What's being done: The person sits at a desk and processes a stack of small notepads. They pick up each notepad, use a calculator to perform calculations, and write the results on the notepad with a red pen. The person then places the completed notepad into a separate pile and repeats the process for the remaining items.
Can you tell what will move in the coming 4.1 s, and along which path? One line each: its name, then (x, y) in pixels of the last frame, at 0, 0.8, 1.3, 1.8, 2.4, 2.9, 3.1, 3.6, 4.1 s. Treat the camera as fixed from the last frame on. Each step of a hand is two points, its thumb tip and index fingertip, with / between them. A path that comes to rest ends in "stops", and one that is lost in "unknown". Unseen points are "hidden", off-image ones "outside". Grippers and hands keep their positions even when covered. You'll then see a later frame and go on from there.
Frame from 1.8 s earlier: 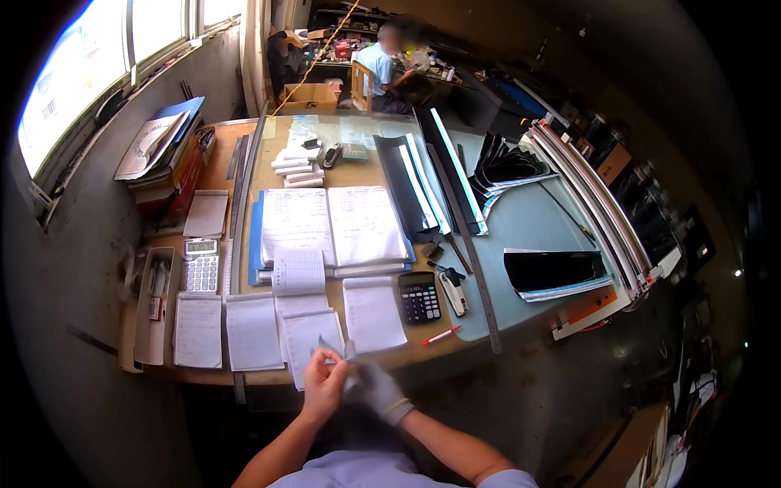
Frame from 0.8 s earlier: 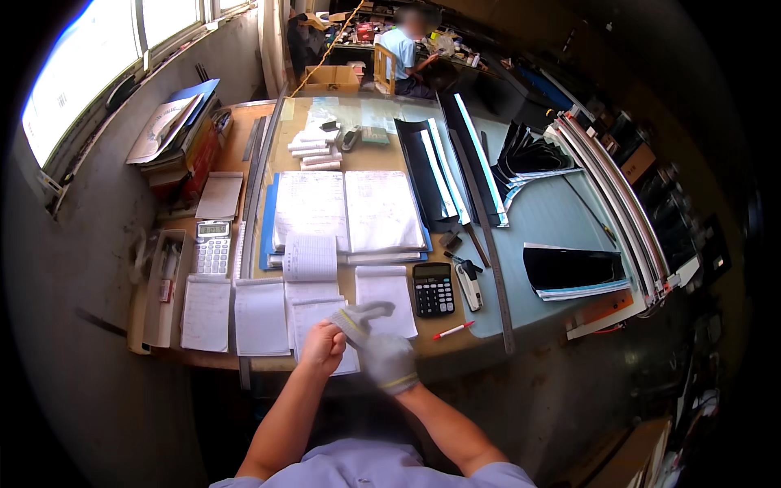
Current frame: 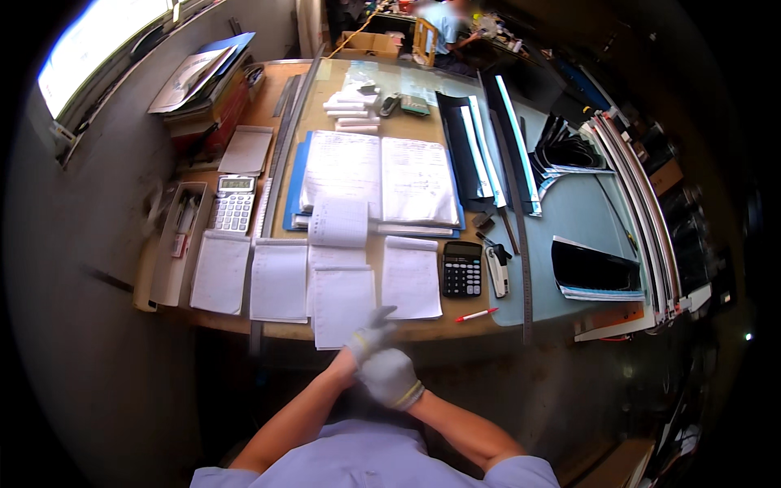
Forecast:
red and white pen: (476, 315) (476, 315) (476, 325) (425, 300) (368, 275) (365, 267) (363, 265) (379, 273) (361, 274)
small white spiral notepad: (344, 306) (344, 306) (344, 306) (344, 306) (344, 306) (345, 306) (343, 307) (342, 307) (326, 319)
left hand: (389, 326)/(392, 311) (338, 323)/(336, 328) (311, 356)/(301, 358) (315, 349)/(304, 354) (324, 353)/(307, 358) (325, 353)/(308, 355) (325, 352)/(308, 355) (315, 314)/(296, 294) (315, 346)/(316, 340)
right hand: (356, 373)/(366, 373) (436, 327)/(436, 319) (483, 330)/(482, 324) (416, 292)/(413, 284) (363, 278)/(362, 271) (365, 274)/(361, 269) (364, 274)/(362, 270) (374, 282)/(372, 273) (357, 282)/(353, 274)

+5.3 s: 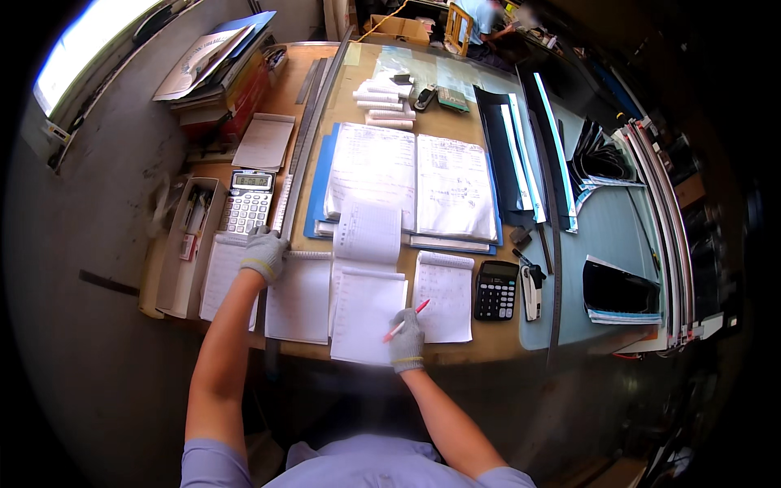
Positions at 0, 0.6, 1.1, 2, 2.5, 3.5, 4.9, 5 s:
red and white pen: (406, 321) (404, 318) (397, 360) (406, 277) (417, 295) (469, 305) (511, 302) (512, 302)
small white spiral notepad: (367, 316) (367, 316) (367, 316) (367, 316) (376, 329) (428, 349) (438, 329) (437, 330)
small white spiral notepad: (299, 296) (273, 328) (357, 370) (303, 352) (277, 344) (349, 307) stops
black calculator: (495, 290) (495, 290) (495, 290) (495, 290) (495, 290) (495, 290) (513, 292) (514, 292)
left hand: (281, 256)/(284, 248) (228, 293)/(233, 283) (327, 334)/(333, 327) (288, 360)/(289, 351) (263, 356)/(261, 341) (389, 331)/(379, 307) (417, 345)/(413, 338) (416, 346)/(412, 339)
right hand: (397, 322)/(395, 322) (393, 321)/(394, 318) (398, 334)/(389, 334) (402, 281)/(398, 271) (410, 301)/(405, 294) (450, 314)/(451, 305) (485, 306)/(513, 288) (485, 306)/(513, 289)

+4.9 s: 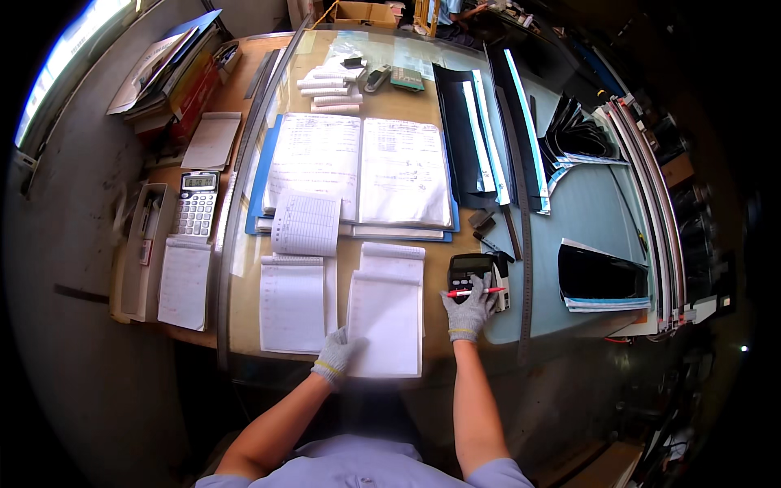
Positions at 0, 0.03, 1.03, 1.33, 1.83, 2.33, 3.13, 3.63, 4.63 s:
red and white pen: (473, 292) (474, 291) (426, 330) (441, 331) (453, 327) (429, 336) (476, 342) stops
small white spiral notepad: (384, 325) (383, 326) (364, 309) (383, 311) (385, 311) (378, 293) (372, 288) stops
small white notepad with folded-back pages: (392, 283) (392, 283) (422, 300) (442, 300) (445, 298) (440, 288) (438, 282) stops
black calculator: (471, 282) (472, 282) (491, 284) stops
left hand: (367, 341)/(364, 334) (366, 342)/(363, 334) (342, 325)/(337, 317) (360, 326)/(356, 320) (357, 353)/(344, 325) (364, 343)/(374, 323) (344, 355)/(350, 330) (286, 321)/(278, 291) (288, 327)/(280, 305)
right hand: (444, 297)/(475, 277) (444, 296)/(475, 277) (411, 335)/(416, 326) (430, 332)/(433, 324) (438, 332)/(443, 323) (415, 337)/(421, 329) (461, 336)/(473, 329) (464, 333)/(475, 327) (466, 332)/(477, 325)

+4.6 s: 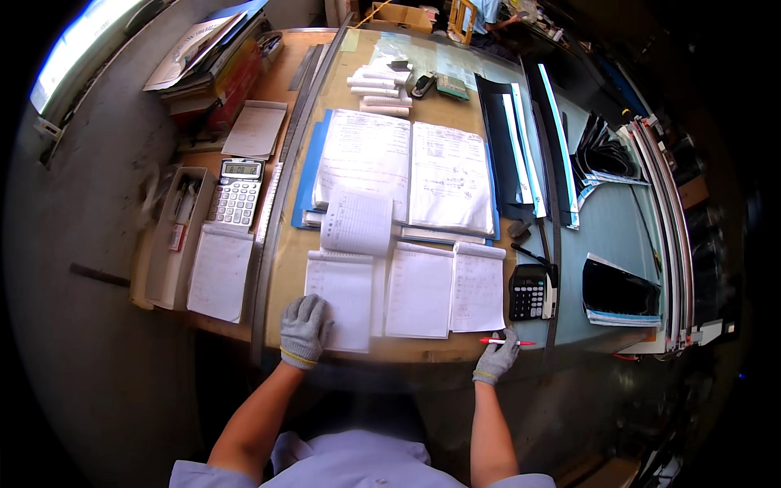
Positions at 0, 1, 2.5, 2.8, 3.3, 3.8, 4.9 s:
red and white pen: (506, 342) (507, 345) (495, 285) (524, 299) (370, 283) (367, 278) (376, 280)
small white spiral notepad: (338, 301) (338, 301) (338, 301) (338, 301) (338, 301) (336, 314) (276, 318)
left hand: (328, 323)/(322, 301) (326, 319)/(321, 294) (328, 321)/(322, 297) (330, 321)/(323, 297) (302, 290)/(286, 273) (304, 305)/(298, 290) (251, 306)/(252, 294)
right hand: (496, 337)/(507, 331) (497, 336)/(509, 333) (468, 286)/(490, 270) (502, 296)/(524, 284) (356, 295)/(362, 277) (353, 289)/(358, 267) (361, 289)/(364, 271)

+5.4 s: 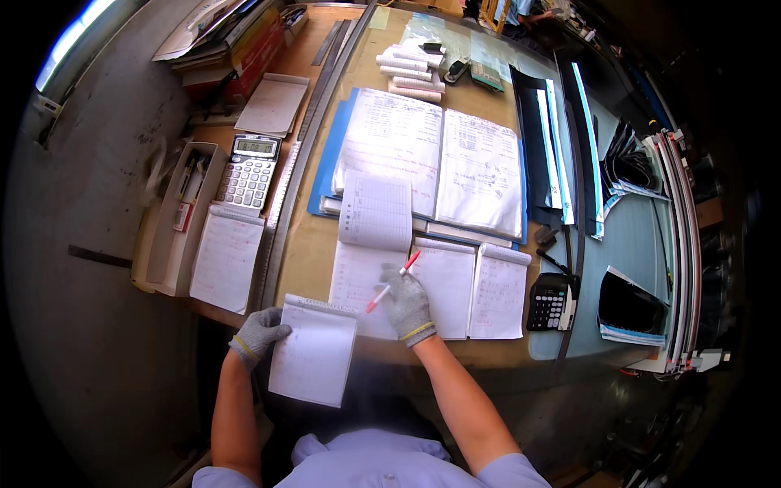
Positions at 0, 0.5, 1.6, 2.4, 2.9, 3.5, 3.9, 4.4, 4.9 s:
red and white pen: (393, 282) (391, 284) (545, 309) stops
small white spiral notepad: (314, 350) (286, 312) stops
left hand: (290, 330)/(293, 316) (254, 293)/(249, 281) (362, 316)/(351, 290) (363, 316)/(352, 290) (362, 315)/(350, 290) (361, 315)/(351, 289) (363, 315)/(352, 290) (365, 315)/(354, 290) (365, 317)/(356, 295)
right hand: (380, 289)/(385, 278) (383, 294)/(382, 281) (518, 310)/(550, 295) stops

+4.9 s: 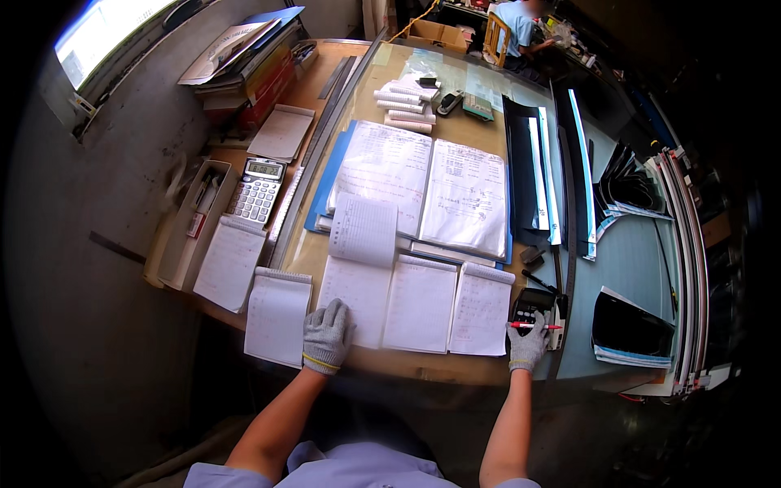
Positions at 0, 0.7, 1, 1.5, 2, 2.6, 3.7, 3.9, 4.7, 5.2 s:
red and white pen: (535, 326) (530, 326) (535, 330) (518, 358) (538, 346) (536, 345) (528, 347) (536, 354) (507, 352) (500, 352)
right hand: (508, 328)/(539, 313) (504, 327)/(536, 313) (513, 330)/(539, 319) (510, 354)/(514, 350) (532, 341)/(534, 333) (533, 340)/(534, 334) (522, 344)/(527, 337) (528, 349)/(533, 341) (499, 337)/(500, 331) (488, 336)/(490, 341)

